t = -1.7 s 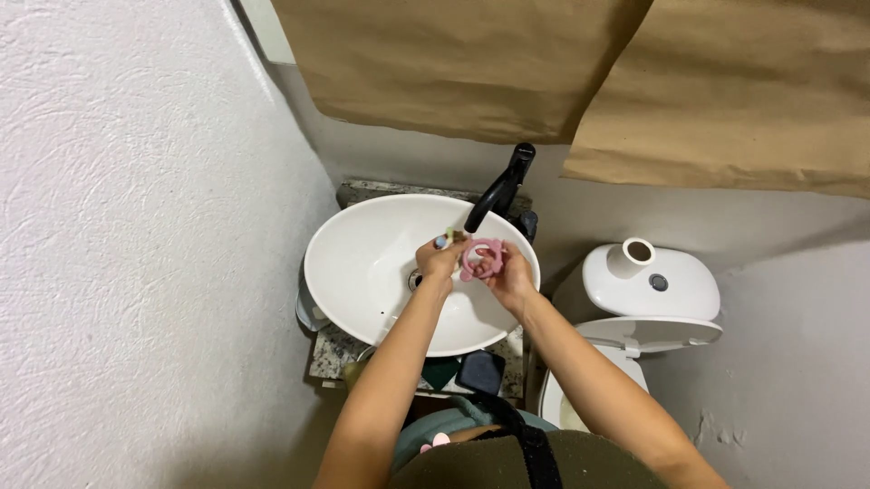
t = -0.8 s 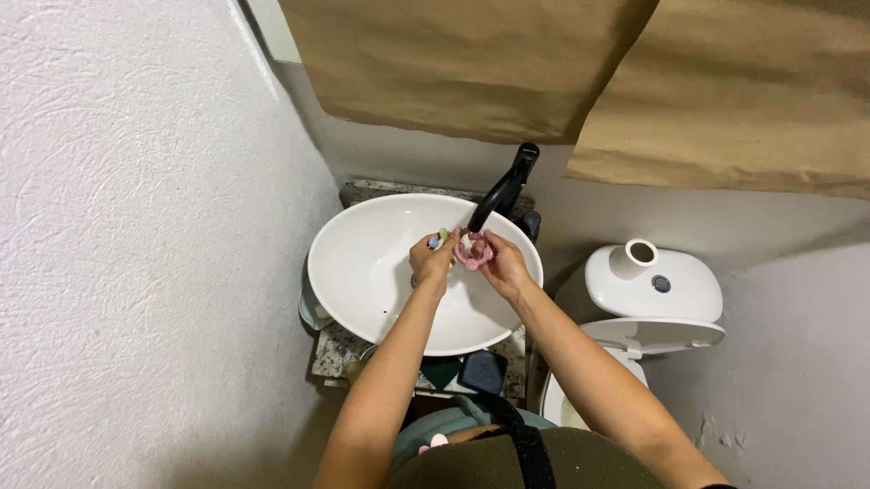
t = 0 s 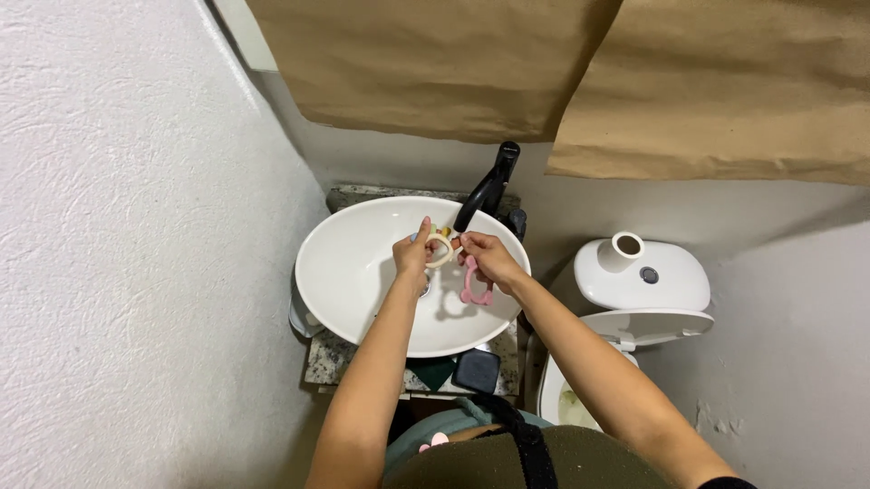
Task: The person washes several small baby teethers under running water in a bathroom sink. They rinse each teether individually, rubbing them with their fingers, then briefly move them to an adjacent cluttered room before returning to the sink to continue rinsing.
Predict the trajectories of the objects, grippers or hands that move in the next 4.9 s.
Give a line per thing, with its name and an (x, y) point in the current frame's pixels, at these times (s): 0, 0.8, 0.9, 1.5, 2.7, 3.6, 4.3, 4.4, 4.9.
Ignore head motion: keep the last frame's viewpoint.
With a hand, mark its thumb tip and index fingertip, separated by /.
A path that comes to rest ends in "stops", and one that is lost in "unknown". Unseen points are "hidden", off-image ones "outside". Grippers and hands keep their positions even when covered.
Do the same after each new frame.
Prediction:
cream teether ring with colorful knobs: (438, 249) (442, 243) (442, 244) (437, 244) (448, 258) (475, 245) (469, 251) (466, 250) (459, 245)
left hand: (430, 219)/(436, 237) (441, 232)/(435, 239) (442, 232)/(435, 239) (443, 233)/(438, 236) (460, 234)/(457, 239) (476, 222)/(479, 238) (462, 232)/(466, 233) (457, 231)/(461, 230) (453, 233)/(466, 227)
right hand: (464, 237)/(456, 248) (460, 235)/(457, 245) (459, 236)/(455, 244) (457, 240)/(453, 252) (460, 246)/(460, 255) (495, 244)/(490, 256) (487, 247)/(485, 261) (483, 245)/(481, 260) (475, 254)/(471, 246)

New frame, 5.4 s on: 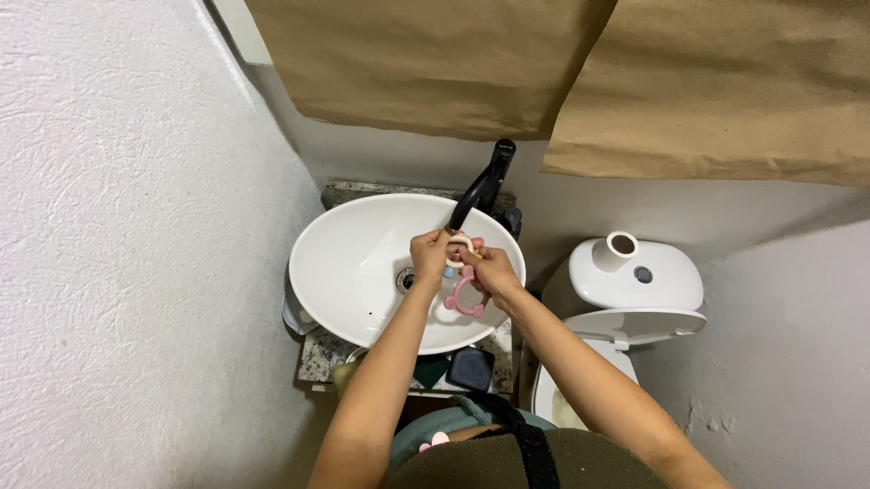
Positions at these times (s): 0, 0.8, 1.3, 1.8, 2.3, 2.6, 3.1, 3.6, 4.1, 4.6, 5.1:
pink bear-shaped teether ring: (466, 293) (454, 276) (471, 284) (486, 293) (478, 293) (460, 240) (437, 246) (452, 238) (463, 240) (419, 249) (454, 241)
cream teether ring with colorful knobs: (459, 251) (434, 231) (444, 241) (469, 242) (440, 240) (411, 266) (431, 272) (446, 252) (459, 249) (439, 254) (459, 266)
left hand: (450, 225)/(459, 231) (438, 232)/(443, 228) (444, 235)/(443, 233) (450, 227)/(447, 247) (427, 213)/(436, 226) (395, 238)/(413, 248) (411, 240)/(429, 246) (422, 232)/(447, 244) (448, 224)/(449, 235) (424, 234)/(424, 241) (450, 242)/(454, 239)
right hand: (463, 246)/(463, 259) (448, 230)/(444, 239) (457, 230)/(457, 252) (472, 243)/(476, 260) (460, 252)/(465, 250) (461, 226)/(460, 225) (448, 233)/(442, 229) (455, 235)/(452, 240) (470, 236)/(462, 237) (462, 231)/(464, 222) (465, 234)/(466, 231)

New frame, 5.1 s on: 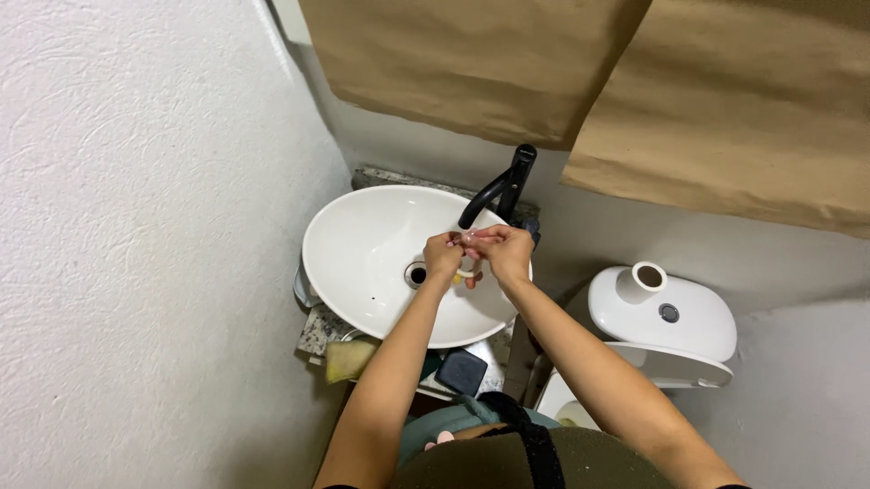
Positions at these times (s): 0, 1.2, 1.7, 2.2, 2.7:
pink bear-shaped teether ring: (464, 243) (453, 257) (443, 257) (432, 258) (405, 273)
cream teether ring with colorful knobs: (466, 269) (449, 267) (440, 285) (427, 273) (403, 290)
left hand: (461, 244)/(466, 242) (443, 234)/(451, 249) (438, 243)/(434, 268) (393, 249)/(414, 257) (407, 249)/(420, 254)
right hand: (473, 237)/(474, 235) (497, 210)/(489, 234) (444, 242)/(440, 268) (447, 247)/(440, 256) (404, 259)/(397, 273)

